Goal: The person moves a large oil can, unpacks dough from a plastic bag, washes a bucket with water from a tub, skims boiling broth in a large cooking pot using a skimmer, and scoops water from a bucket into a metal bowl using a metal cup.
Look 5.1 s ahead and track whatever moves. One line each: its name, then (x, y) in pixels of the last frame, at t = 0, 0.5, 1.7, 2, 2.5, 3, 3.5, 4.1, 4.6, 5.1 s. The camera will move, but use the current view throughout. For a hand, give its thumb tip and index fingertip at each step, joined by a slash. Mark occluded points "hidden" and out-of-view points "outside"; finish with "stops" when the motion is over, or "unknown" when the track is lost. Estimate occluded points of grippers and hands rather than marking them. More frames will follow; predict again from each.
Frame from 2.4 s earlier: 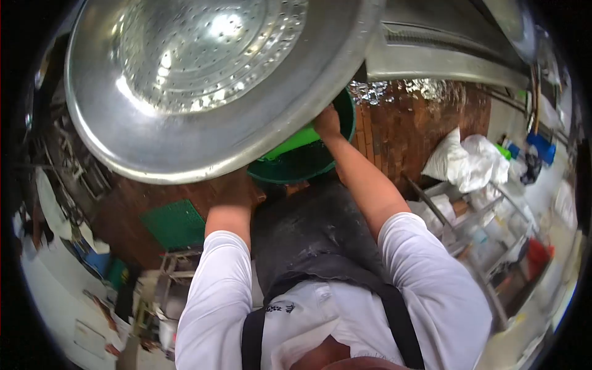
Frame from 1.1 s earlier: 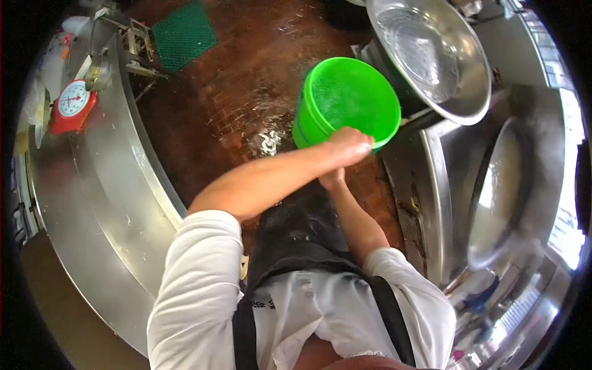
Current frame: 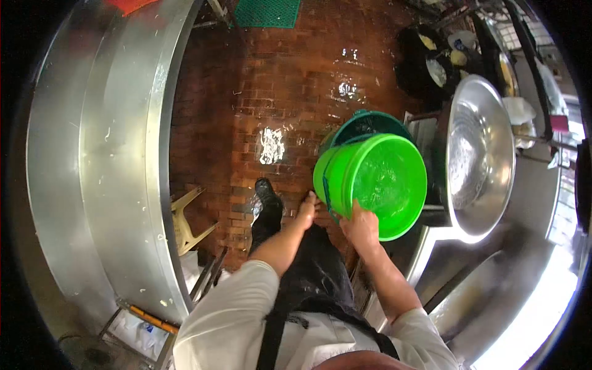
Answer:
bright green plastic bucket: (370, 185) (316, 172) (215, 151) (242, 129) (259, 122) (198, 148) (267, 92) (397, 151) (385, 161) (375, 157)
left hand: (311, 191)/(318, 195) (266, 202)/(276, 196) (203, 183)/(210, 185) (219, 153)/(223, 157) (229, 154)/(234, 159) (179, 172)/(178, 178) (237, 111)/(226, 108) (369, 163)/(387, 138) (380, 149)/(380, 139) (369, 138)/(357, 133)
right hand: (344, 219)/(351, 206) (291, 225)/(292, 211) (227, 135)/(227, 123) (264, 113)/(268, 105) (253, 126)/(254, 115) (222, 134)/(222, 126) (310, 119)/(316, 108) (388, 166)/(380, 153) (387, 189)/(404, 193) (384, 177)/(385, 188)

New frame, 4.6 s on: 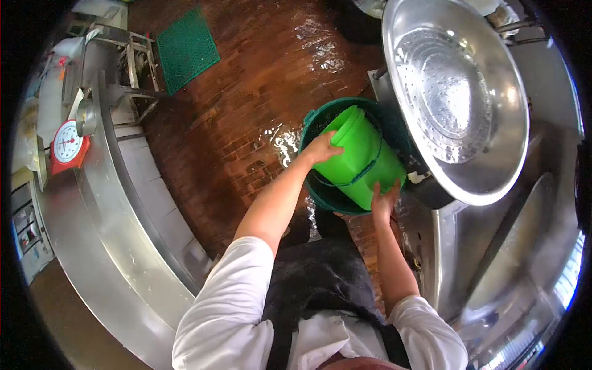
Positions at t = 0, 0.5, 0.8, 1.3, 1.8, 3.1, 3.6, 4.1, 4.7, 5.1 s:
bright green plastic bucket: (359, 157) (354, 149) (352, 150) (351, 151) (290, 166) (216, 142) (229, 123) (208, 124) (180, 163) (193, 160)
left hand: (343, 152)/(340, 137) (336, 135)/(323, 134) (338, 137)/(322, 134) (363, 168)/(355, 155) (312, 217)/(300, 197) (202, 141)/(196, 133) (212, 115)/(206, 108) (185, 122)/(182, 120) (182, 182)/(180, 171) (180, 188)/(172, 183)
right hand: (376, 183)/(399, 177) (373, 166)/(384, 171) (367, 172)/(379, 172) (396, 184)/(387, 188) (359, 214)/(346, 214) (248, 157)/(251, 163) (258, 145)/(261, 148) (239, 140)/(247, 138) (186, 153)/(178, 145) (189, 175)/(186, 174)

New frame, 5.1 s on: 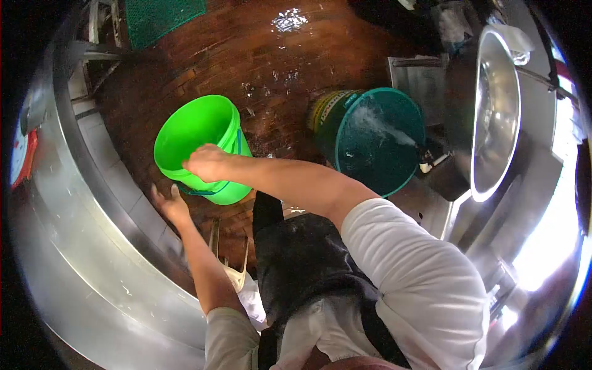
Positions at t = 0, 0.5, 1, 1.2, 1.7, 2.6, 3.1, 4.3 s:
bright green plastic bucket: (205, 148) (247, 91) (285, 34) (291, 25) (321, 43) (309, 36) (300, 51) (228, 121)
left hand: (177, 186)/(164, 179) (218, 90)/(213, 101) (313, 11)/(295, 11) (313, 20)/(277, 19) (354, 62)/(343, 62) (360, 64)/(357, 66) (327, 68)/(324, 70) (243, 133)/(237, 139)
right hand: (203, 171)/(194, 168) (307, 84)/(316, 73) (380, 76)/(383, 70) (394, 77)/(398, 68) (392, 93)/(393, 79) (407, 170)/(407, 160) (403, 170)/(402, 162) (393, 176)/(390, 168)

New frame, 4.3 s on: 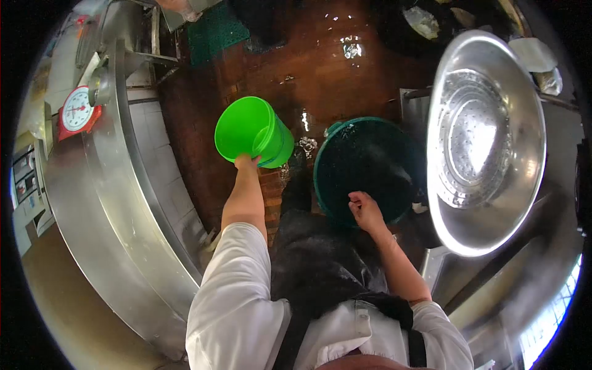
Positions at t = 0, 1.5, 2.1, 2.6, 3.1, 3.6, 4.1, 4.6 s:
bright green plastic bucket: (253, 133) (177, 113) stops
left hand: (243, 144)/(242, 148) (259, 162)/(255, 161) (358, 152)/(358, 150) (377, 159)/(374, 154) (369, 165)/(373, 149) (374, 186)/(381, 166) (422, 311)/(433, 305) (417, 339)/(425, 334)
right hand: (352, 202)/(351, 194) (327, 195)/(328, 188) (391, 178)/(393, 175) (385, 175)/(387, 173) (387, 178)/(392, 173) (429, 274)/(434, 266) (406, 368)/(408, 367) (382, 358)/(383, 358)

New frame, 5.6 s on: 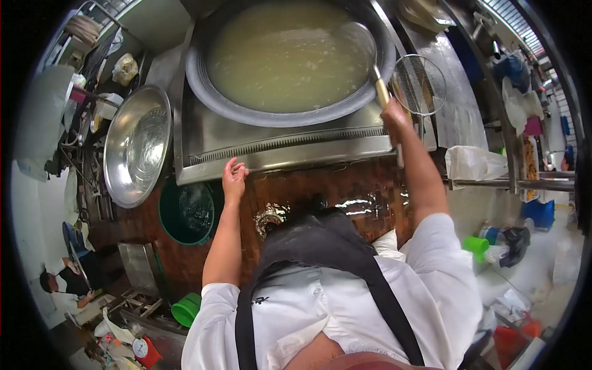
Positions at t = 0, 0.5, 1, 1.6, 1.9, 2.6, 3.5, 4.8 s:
mesh skimmer with wooden handle: (374, 67) (276, 116) (232, 139) (273, 43) (365, 11) (282, 38) (213, 114) (363, 70)
left hand: (242, 167)/(235, 158) (206, 193)/(204, 185) (190, 203)/(189, 195) (208, 186)/(198, 177) (221, 185)/(206, 175) (202, 198)/(194, 193) (188, 217)/(182, 207) (227, 201)/(221, 192)
right hand: (388, 102)/(386, 112) (276, 170)/(282, 169) (269, 208)/(265, 189) (289, 126)/(295, 113) (367, 49)/(375, 47) (296, 59)/(297, 60) (238, 190)/(245, 180) (371, 116)/(370, 117)

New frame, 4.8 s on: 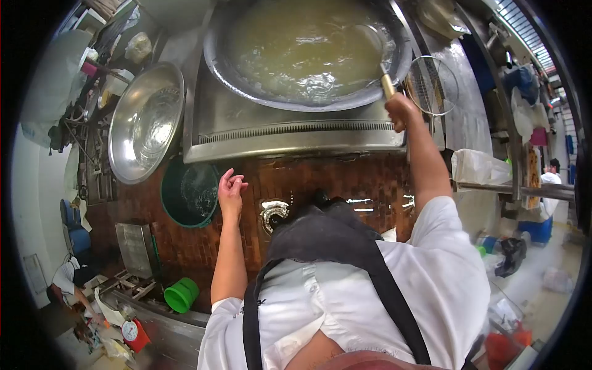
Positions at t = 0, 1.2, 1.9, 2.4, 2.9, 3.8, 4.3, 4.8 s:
mesh skimmer with wooden handle: (381, 65) (242, 104) (428, 110) stops
metal cup with handle: hidden hidden hidden (519, 59) (500, 44) (177, 196) (173, 194) (170, 193)
left hand: (237, 178)/(232, 169) (221, 198)/(219, 187) (305, 155)/(300, 146) (316, 145)/(309, 135) (299, 152)/(290, 146) (195, 197)/(198, 204) (215, 198)/(214, 197) (190, 213)/(189, 214)
right hand: (386, 109)/(386, 110) (292, 177)/(293, 165) (427, 159)/(436, 154) (494, 89)/(490, 93) (505, 60)/(500, 58) (265, 182)/(268, 176) (258, 207)/(263, 203) (208, 196)/(210, 192)

